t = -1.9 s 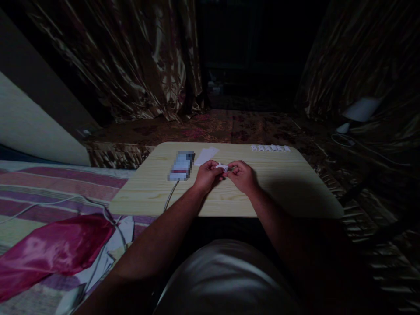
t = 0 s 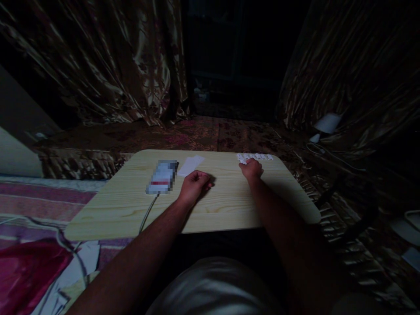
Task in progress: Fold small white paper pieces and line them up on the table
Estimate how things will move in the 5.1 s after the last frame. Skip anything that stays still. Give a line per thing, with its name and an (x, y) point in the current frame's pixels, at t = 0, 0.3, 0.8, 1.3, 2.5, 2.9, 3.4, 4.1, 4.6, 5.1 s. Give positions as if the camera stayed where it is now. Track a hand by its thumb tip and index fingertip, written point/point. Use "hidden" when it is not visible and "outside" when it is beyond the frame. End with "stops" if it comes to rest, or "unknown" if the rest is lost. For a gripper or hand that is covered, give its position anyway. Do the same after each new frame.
left hand: (211, 176)/(207, 178) (211, 176)/(208, 177) (211, 177)/(208, 178) (211, 176)/(208, 178) (214, 181)/(210, 181) (207, 172)/(207, 173) (199, 171)/(195, 170) stops
right hand: (241, 164)/(246, 163) (241, 165)/(246, 163) (241, 165)/(246, 164) (242, 165)/(247, 164) (225, 175)/(224, 175) stops

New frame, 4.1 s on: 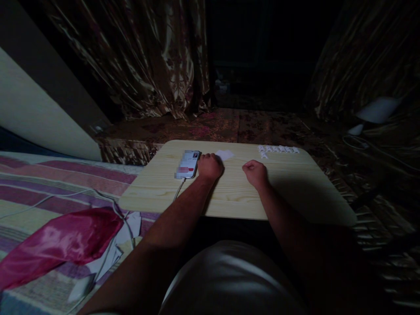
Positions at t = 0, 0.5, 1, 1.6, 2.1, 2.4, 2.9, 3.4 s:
left hand: (220, 161)/(215, 160) (220, 160)/(214, 159) (222, 161)/(215, 160) (222, 161)/(215, 160) (221, 161)/(214, 160) (221, 161)/(213, 159) (220, 161)/(213, 157) (218, 162)/(214, 151)

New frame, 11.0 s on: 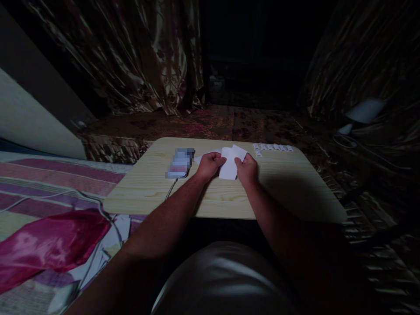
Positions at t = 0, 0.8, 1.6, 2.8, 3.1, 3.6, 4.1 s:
white paper sheet: (228, 164) (215, 151) (213, 149) stops
white paper sheet: hidden (237, 162) (232, 165) (231, 173) stops
left hand: (227, 160)/(224, 160) (209, 157)/(207, 150) (220, 156)/(221, 157) (223, 162)/(221, 156) (223, 162)/(221, 157) (218, 159)/(221, 157) (222, 163)/(222, 160)

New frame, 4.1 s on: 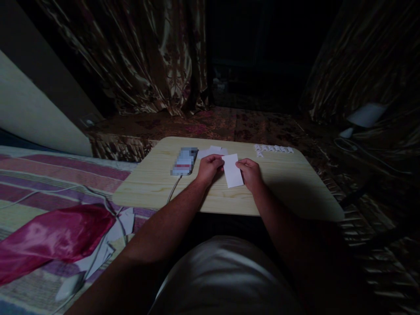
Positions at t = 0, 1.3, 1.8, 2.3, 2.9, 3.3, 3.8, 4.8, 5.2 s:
left hand: (225, 161)/(224, 159) (226, 163)/(225, 158) (225, 162)/(225, 160) (226, 162)/(227, 158) (231, 166)/(229, 158) (230, 165)/(227, 159) (229, 165)/(227, 159) (234, 172)/(233, 168) (234, 171)/(233, 166)
right hand: (236, 163)/(238, 164) (229, 169)/(231, 165) (228, 171)/(229, 167) (232, 166)/(234, 165) (232, 165)/(234, 165) (231, 165)/(233, 167) (232, 164)/(232, 164) (234, 169)/(237, 169) (236, 167)/(239, 167)

